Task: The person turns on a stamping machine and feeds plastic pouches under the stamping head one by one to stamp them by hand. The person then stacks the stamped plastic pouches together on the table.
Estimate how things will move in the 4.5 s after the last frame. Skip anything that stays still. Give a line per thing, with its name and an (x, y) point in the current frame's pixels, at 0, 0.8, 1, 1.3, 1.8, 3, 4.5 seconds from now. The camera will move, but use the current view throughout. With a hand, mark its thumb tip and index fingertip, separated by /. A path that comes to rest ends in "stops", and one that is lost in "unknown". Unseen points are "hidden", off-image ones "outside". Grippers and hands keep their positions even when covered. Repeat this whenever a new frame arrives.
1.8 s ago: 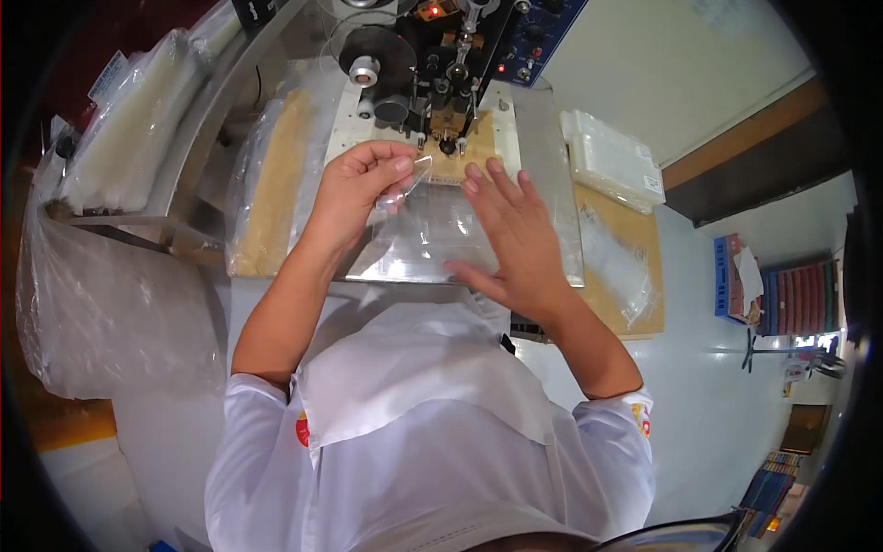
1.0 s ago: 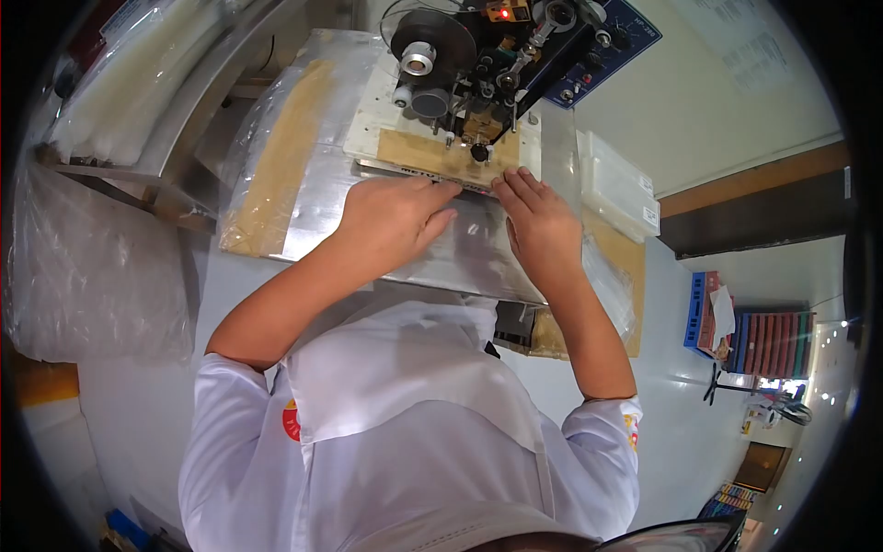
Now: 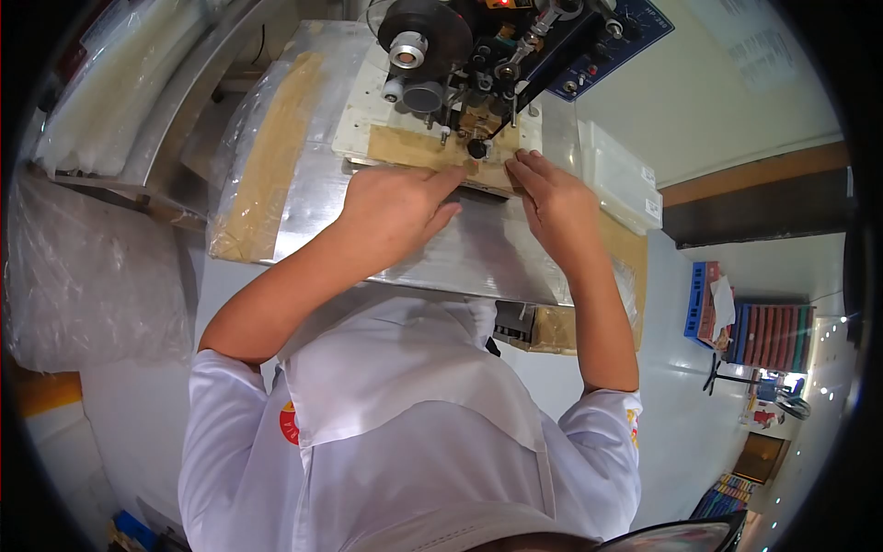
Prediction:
clear plastic pouch: (484, 179) (505, 176) (644, 213) (599, 277) hidden hidden hidden
clear plastic pouch: hidden hidden hidden hidden (476, 307) (455, 342) (483, 170)
left hand: (452, 209)/(460, 174) (443, 207)/(450, 170) (410, 267)/(430, 221) (386, 290)/(406, 264) (470, 312)/(479, 302) (414, 343)/(429, 326) (448, 187)/(451, 168)
right hand: (523, 186)/(517, 165) (532, 179)/(520, 158) (615, 200)/(612, 176) (583, 271)/(596, 255) (503, 327)/(516, 312) (473, 348)/(488, 311) (521, 178)/(507, 147)

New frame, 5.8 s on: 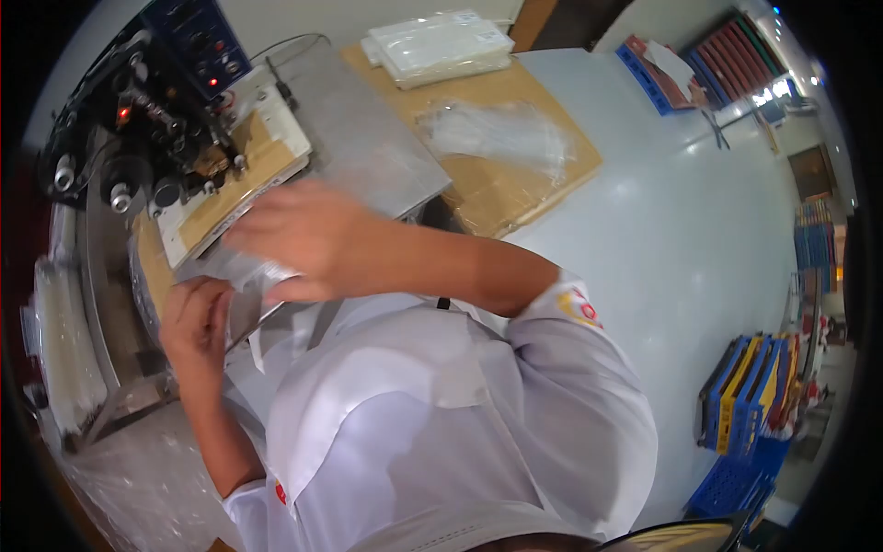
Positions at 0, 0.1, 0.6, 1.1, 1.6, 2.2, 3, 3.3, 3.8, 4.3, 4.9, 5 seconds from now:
clear plastic pouch: (246, 293) (227, 292) (193, 377) (226, 351) (232, 254) (249, 191) (250, 174) (261, 160) (500, 133) hidden hidden hidden
clear plastic pouch: hidden hidden hidden hidden hidden hidden hidden hidden hidden (269, 294) (251, 324) (235, 292)
left hand: (230, 293)/(223, 286) (195, 289)/(189, 283) (184, 352)/(175, 355) (189, 358)/(172, 328) (201, 239)/(202, 222) (234, 233)/(223, 217) (231, 227)/(219, 202) (238, 238)/(221, 208) (264, 323)/(257, 291) (261, 294)/(246, 278) (288, 382)/(255, 379) (228, 331)/(211, 326)
right hand: (269, 277)/(242, 245) (235, 270)/(217, 254) (220, 351)/(211, 345) (242, 327)/(233, 313) (262, 263)/(210, 241) (295, 155)/(258, 156) (281, 145)/(255, 141) (287, 135)/(260, 138) (485, 121)/(476, 107) (290, 299)/(268, 268) (260, 294)/(250, 287) (264, 305)/(256, 298)

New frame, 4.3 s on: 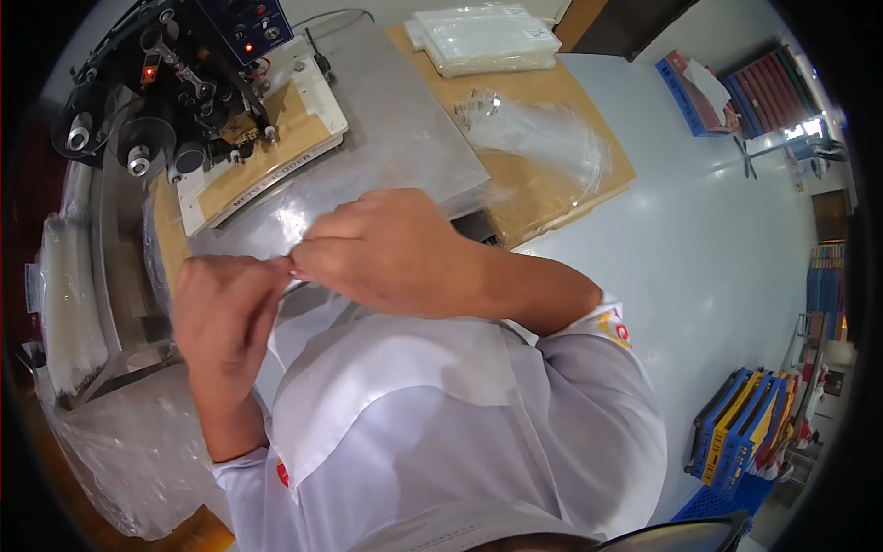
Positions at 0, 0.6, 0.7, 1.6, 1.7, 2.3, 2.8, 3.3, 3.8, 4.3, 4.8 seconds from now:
clear plastic pouch: (292, 280) (271, 309) (254, 272) (267, 186) (271, 181) (270, 159) (523, 18) (543, 140) hidden hidden hidden
loose stack of clear plastic pouches: (535, 135) (535, 135) (535, 135) (535, 135) (535, 135) (535, 135) (535, 135) (535, 135) (534, 129) (539, 132) (560, 119)
left hand: (283, 279)/(270, 262) (304, 374)/(269, 367) (243, 312)/(225, 303) (231, 204)/(222, 186) (251, 221)/(241, 200) (252, 192)/(245, 185) (296, 236)/(294, 209) (313, 223)/(311, 197) (422, 142)/(434, 106) (505, 137)/(530, 108) (523, 100)/(530, 100)
right hand: (314, 286)/(295, 252) (283, 279)/(273, 271) (286, 290)/(278, 282) (325, 174)/(293, 156) (321, 164)/(290, 147) (302, 132)/(278, 120) (523, 16)/outside (502, 164)/(514, 122) (530, 158)/(532, 110) (528, 167)/(533, 114) (575, 136)/(573, 116)

